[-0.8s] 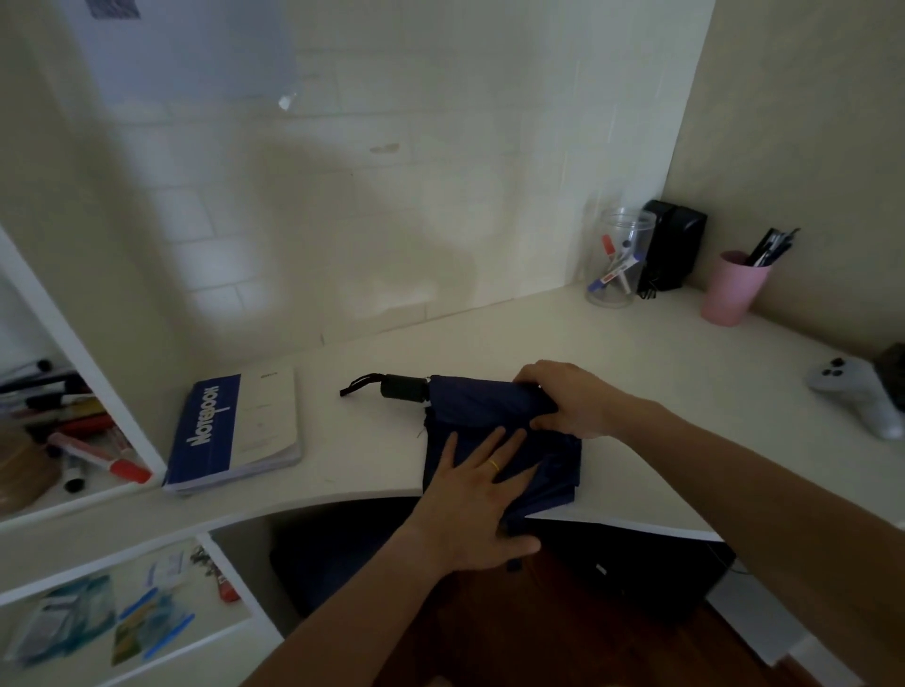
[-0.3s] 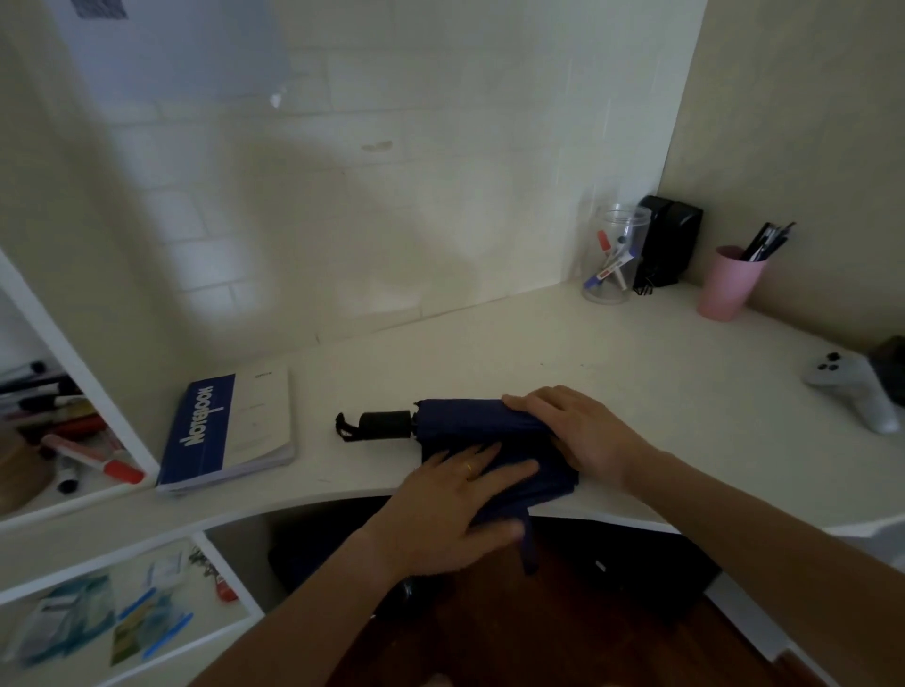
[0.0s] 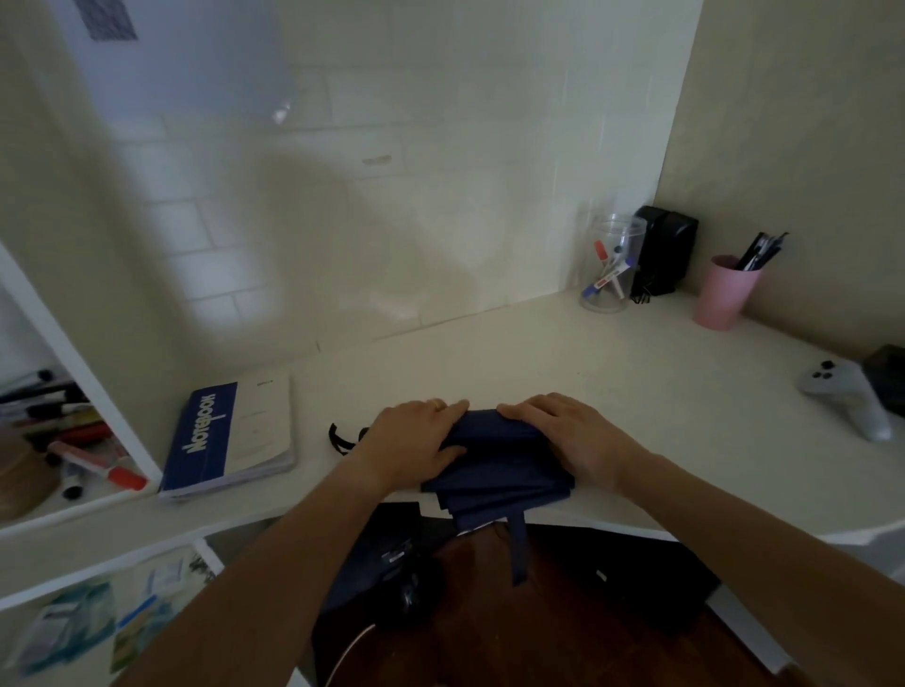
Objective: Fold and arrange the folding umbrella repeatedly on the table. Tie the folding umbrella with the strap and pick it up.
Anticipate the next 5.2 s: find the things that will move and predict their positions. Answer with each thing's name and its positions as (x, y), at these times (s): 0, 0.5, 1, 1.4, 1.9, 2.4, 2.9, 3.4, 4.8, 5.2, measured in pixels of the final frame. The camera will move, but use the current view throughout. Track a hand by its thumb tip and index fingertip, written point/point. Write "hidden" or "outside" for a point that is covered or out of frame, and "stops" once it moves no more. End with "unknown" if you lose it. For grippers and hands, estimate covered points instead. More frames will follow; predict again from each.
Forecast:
navy blue folding umbrella: (474, 439) (474, 436) (478, 431) (478, 439) (473, 450) (485, 444) (487, 454) (488, 457) (501, 435) (491, 400)
left hand: (463, 443)/(461, 394) (466, 449)/(468, 402) (472, 440)/(471, 406) (461, 454)/(470, 412) (480, 455)/(479, 423) (486, 459)/(472, 419) (479, 478)/(484, 439) (480, 466)/(490, 444) (519, 455)/(503, 419) (512, 333)/(498, 352)
right hand: (541, 436)/(503, 402) (529, 440)/(520, 423) (530, 439)/(519, 406) (530, 449)/(525, 424) (533, 469)/(526, 439) (542, 545)/(527, 515) (533, 438)/(520, 426) (529, 436)/(520, 433) (537, 406)/(551, 405) (537, 364)/(557, 313)

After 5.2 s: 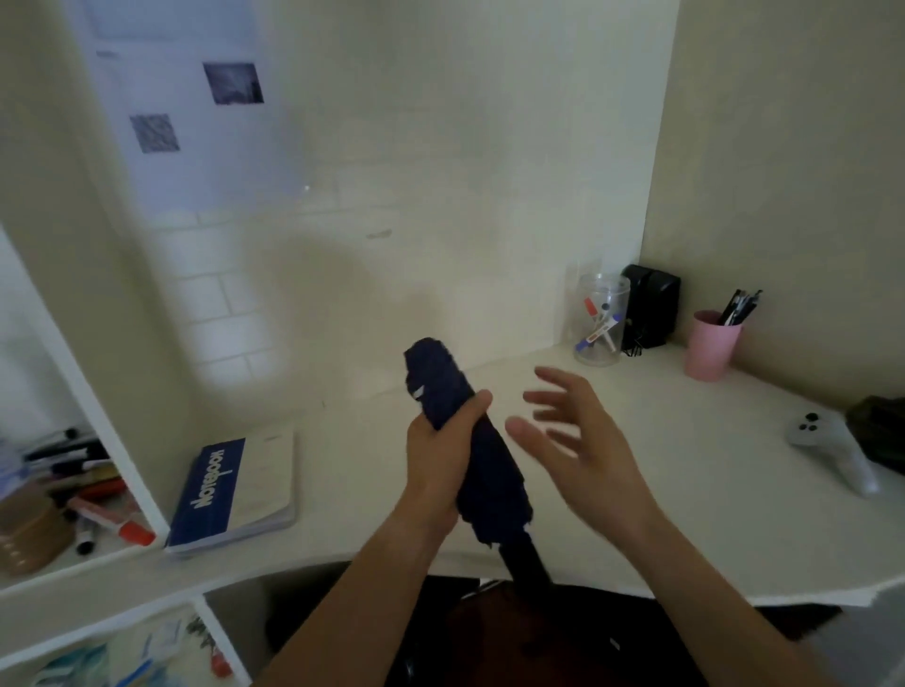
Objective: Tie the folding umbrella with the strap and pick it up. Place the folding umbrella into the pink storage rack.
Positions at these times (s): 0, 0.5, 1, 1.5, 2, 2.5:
navy blue folding umbrella: (475, 456) (488, 465) (661, 521) outside outside outside
left hand: (493, 393)/(482, 410) (484, 387)/(483, 391) (521, 433)/(539, 404) outside outside outside
right hand: (510, 424)/(531, 375) (540, 490)/(515, 505) (805, 536)/(813, 594) outside outside outside

